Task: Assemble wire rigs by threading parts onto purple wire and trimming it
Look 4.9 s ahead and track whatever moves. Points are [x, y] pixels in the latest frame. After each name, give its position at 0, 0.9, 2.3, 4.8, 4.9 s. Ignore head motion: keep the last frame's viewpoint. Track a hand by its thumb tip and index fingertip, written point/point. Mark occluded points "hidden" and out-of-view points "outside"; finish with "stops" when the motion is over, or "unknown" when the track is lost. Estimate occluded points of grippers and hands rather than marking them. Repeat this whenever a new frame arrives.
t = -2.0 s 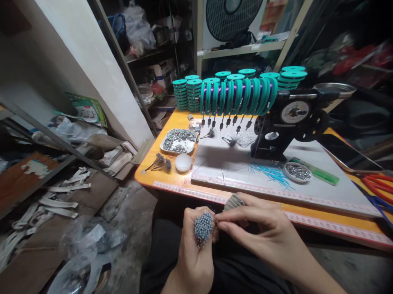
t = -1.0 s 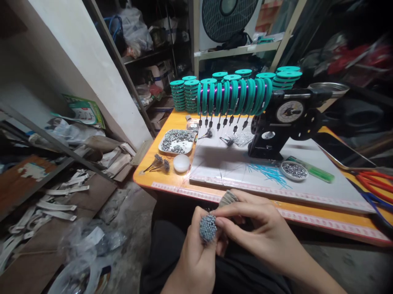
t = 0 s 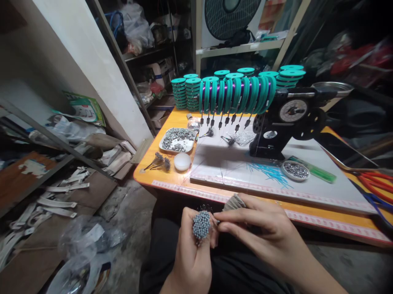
bundle of blue-grey beads on wire loops: [201, 225] [202, 222] [199, 222] [168, 222] [172, 215]
left hand: [205, 222]/[206, 233] [211, 221]/[216, 232] [203, 219]/[205, 231] [185, 211]/[188, 211] [185, 211]/[188, 211]
right hand: [224, 223]/[213, 218] [219, 217]/[210, 214] [223, 217]/[215, 216] [205, 222]/[195, 219] [205, 221]/[195, 218]

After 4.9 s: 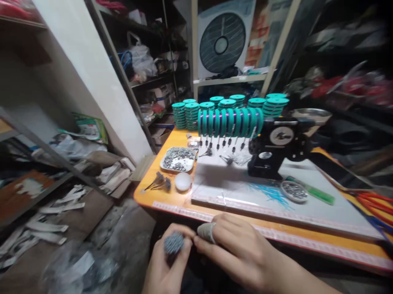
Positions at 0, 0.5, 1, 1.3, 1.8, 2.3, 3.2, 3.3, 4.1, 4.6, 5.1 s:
bundle of blue-grey beads on wire loops: [174, 243] [144, 180] [145, 186] [170, 245] [177, 276] [173, 271] [179, 265] [179, 262] [155, 179] [182, 164] [168, 222]
bundle of dark grey rig parts: [160, 179] [160, 179] [158, 176] [186, 225] [189, 250] [186, 247] [193, 247] [193, 244] [161, 180] stops
thin purple wire: hidden hidden hidden [200, 247] [209, 245] [212, 261] hidden hidden hidden hidden hidden
left hand: [187, 239]/[190, 238] [147, 185]/[151, 180] [160, 180]/[161, 186] [195, 232]/[194, 233] [205, 248]/[204, 247] [204, 247]/[202, 245] [209, 246]/[208, 251] [208, 245]/[207, 252] [165, 177]/[158, 160] [188, 165]/[181, 167] [196, 212]/[189, 212]
right hand: [208, 249]/[197, 246] [212, 240]/[201, 240] [213, 236]/[205, 238] [212, 236]/[208, 237] [218, 243]/[215, 248] [218, 248]/[212, 250] [222, 249]/[209, 244] [222, 251]/[208, 246] [225, 232]/[220, 236] [230, 231]/[222, 233] [222, 230]/[214, 230]

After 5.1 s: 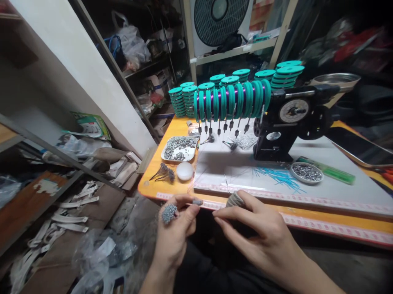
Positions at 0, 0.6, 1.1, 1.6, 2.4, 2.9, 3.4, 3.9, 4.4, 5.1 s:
bundle of blue-grey beads on wire loops: [169, 213] [175, 241] [182, 239] [187, 235] [183, 256] [162, 189] [165, 215] [181, 238] [182, 252] [183, 261]
bundle of spiky dark grey rig parts: [171, 175] [171, 175] [171, 175] [171, 175] [171, 175] [169, 177] [180, 203] [199, 225] [196, 237] [198, 243]
small grey cylindrical sinker: [197, 202] [205, 226] [213, 225] [219, 223] hidden hidden hidden hidden hidden hidden
thin purple wire: hidden [212, 228] hidden hidden hidden hidden hidden hidden [214, 232] [218, 238]
left hand: [196, 202]/[191, 202] [204, 226]/[201, 221] [212, 227]/[208, 225] [220, 223]/[213, 223] [211, 228]/[212, 234] [169, 184]/[167, 173] [182, 206]/[180, 204] [204, 228]/[206, 230] [212, 233]/[209, 231] [215, 239]/[214, 240]
right hand: [224, 219]/[216, 220] [220, 227]/[214, 232] [225, 231]/[210, 216] [236, 227]/[216, 211] [234, 232]/[212, 214] [224, 230]/[214, 235] [216, 225]/[209, 226] [224, 224]/[217, 225] [227, 234]/[219, 235] [230, 241]/[221, 238]

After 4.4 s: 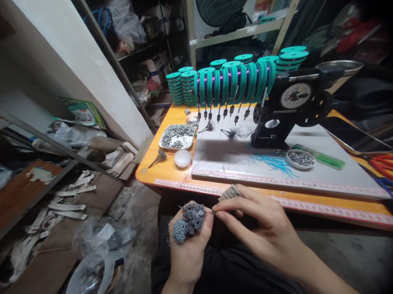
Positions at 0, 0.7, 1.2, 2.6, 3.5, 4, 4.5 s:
bundle of blue-grey beads on wire loops: [180, 230] [182, 238] [184, 230] [170, 190] [204, 211] [195, 214] [194, 211]
bundle of spiky dark grey rig parts: [193, 216] [196, 222] [196, 218] [170, 174] stops
thin purple wire: [212, 212] [215, 217] hidden [198, 196] [206, 207] [211, 213] [212, 213]
left hand: [209, 212]/[206, 212] [212, 218]/[211, 219] [213, 216]/[212, 214] [181, 187]/[185, 191] [210, 211]/[210, 206] [201, 211]/[201, 225] [201, 209]/[203, 224]
right hand: [224, 212]/[217, 213] [227, 219]/[218, 217] [228, 216]/[216, 207] [208, 195]/[200, 195] [217, 205]/[211, 209] [219, 208]/[211, 205] [219, 210]/[212, 206]

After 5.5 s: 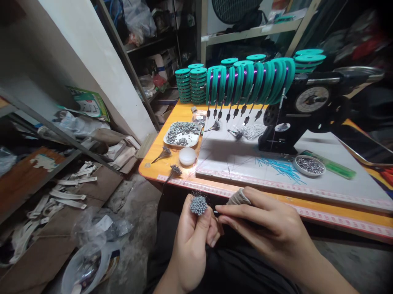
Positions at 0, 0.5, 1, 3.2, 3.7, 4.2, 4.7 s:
bundle of blue-grey beads on wire loops: [198, 205] [198, 209] [196, 210] [176, 211] [203, 220] [216, 204] [230, 228]
left hand: [207, 206]/[208, 218] [207, 207]/[205, 218] [211, 209]/[217, 209] [186, 218]/[191, 217] [208, 224]/[219, 230] [215, 228]/[223, 228] [231, 251]/[236, 276]
right hand: [228, 214]/[216, 211] [230, 215]/[225, 223] [240, 212]/[228, 212] [243, 147]/[241, 125] [206, 235]/[196, 230] [216, 219]/[213, 220] [225, 261]/[222, 253]

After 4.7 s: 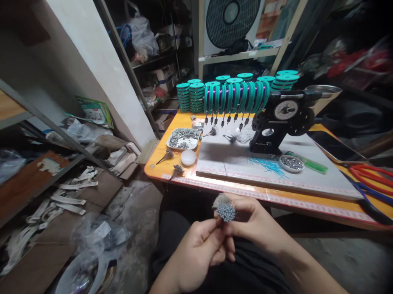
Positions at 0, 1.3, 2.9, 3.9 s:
bundle of blue-grey beads on wire loops: [226, 211] [230, 209] [183, 124] [190, 121]
bundle of spiky dark grey rig parts: [178, 170] [178, 170] [178, 170] [172, 159]
left hand: [227, 224]/[232, 247] [229, 222]/[239, 254] [180, 124]/[178, 124] [171, 163]/[168, 163]
right hand: [222, 230]/[220, 227] [226, 219]/[221, 225] [258, 190]/[254, 174] [231, 175]/[226, 171]

